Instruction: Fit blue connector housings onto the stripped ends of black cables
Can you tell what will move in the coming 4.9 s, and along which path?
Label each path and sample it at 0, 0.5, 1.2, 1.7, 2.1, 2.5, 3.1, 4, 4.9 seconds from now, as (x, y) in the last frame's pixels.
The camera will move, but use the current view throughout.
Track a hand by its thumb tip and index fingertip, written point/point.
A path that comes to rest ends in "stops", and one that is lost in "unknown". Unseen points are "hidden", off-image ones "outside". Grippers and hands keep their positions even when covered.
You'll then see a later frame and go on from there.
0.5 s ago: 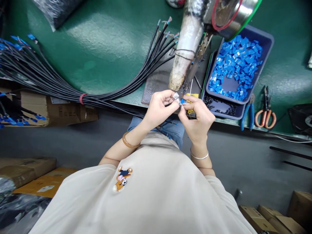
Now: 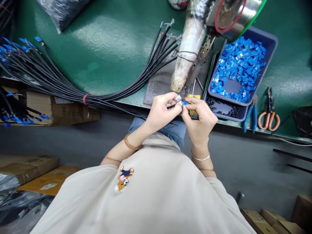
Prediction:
black cable: (171, 107) (170, 109) (176, 123) (168, 119) (167, 117) (168, 119) (169, 118) (166, 115) (169, 103)
blue connector housing: (185, 103) (186, 107) (190, 121) (185, 116) (184, 114) (183, 115) (184, 112) (182, 111) (184, 101)
left hand: (179, 106)/(178, 108) (182, 109)/(179, 112) (181, 125)/(184, 120) (180, 122)/(176, 123) (178, 118)/(174, 122) (179, 120)/(178, 121) (177, 117)/(175, 119) (180, 116)/(178, 117) (186, 103)/(180, 106)
right hand: (185, 108)/(184, 111) (188, 111)/(188, 112) (192, 120)/(193, 121) (190, 119)/(187, 114) (182, 121)/(178, 112) (184, 121)/(181, 118) (182, 117)/(183, 115) (201, 117)/(205, 109) (186, 108)/(186, 111)

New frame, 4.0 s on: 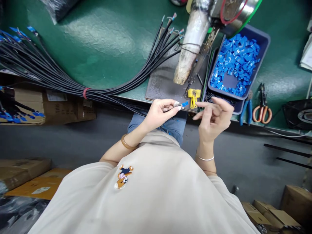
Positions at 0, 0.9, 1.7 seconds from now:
black cable: (169, 109) (172, 96) (172, 99)
blue connector housing: (185, 104) (186, 94) (186, 96)
left hand: (183, 109)/(181, 110) (189, 95)/(182, 99) (188, 98)/(182, 103)
right hand: (204, 109)/(207, 100) (188, 101)/(188, 103) (189, 103)/(188, 106)

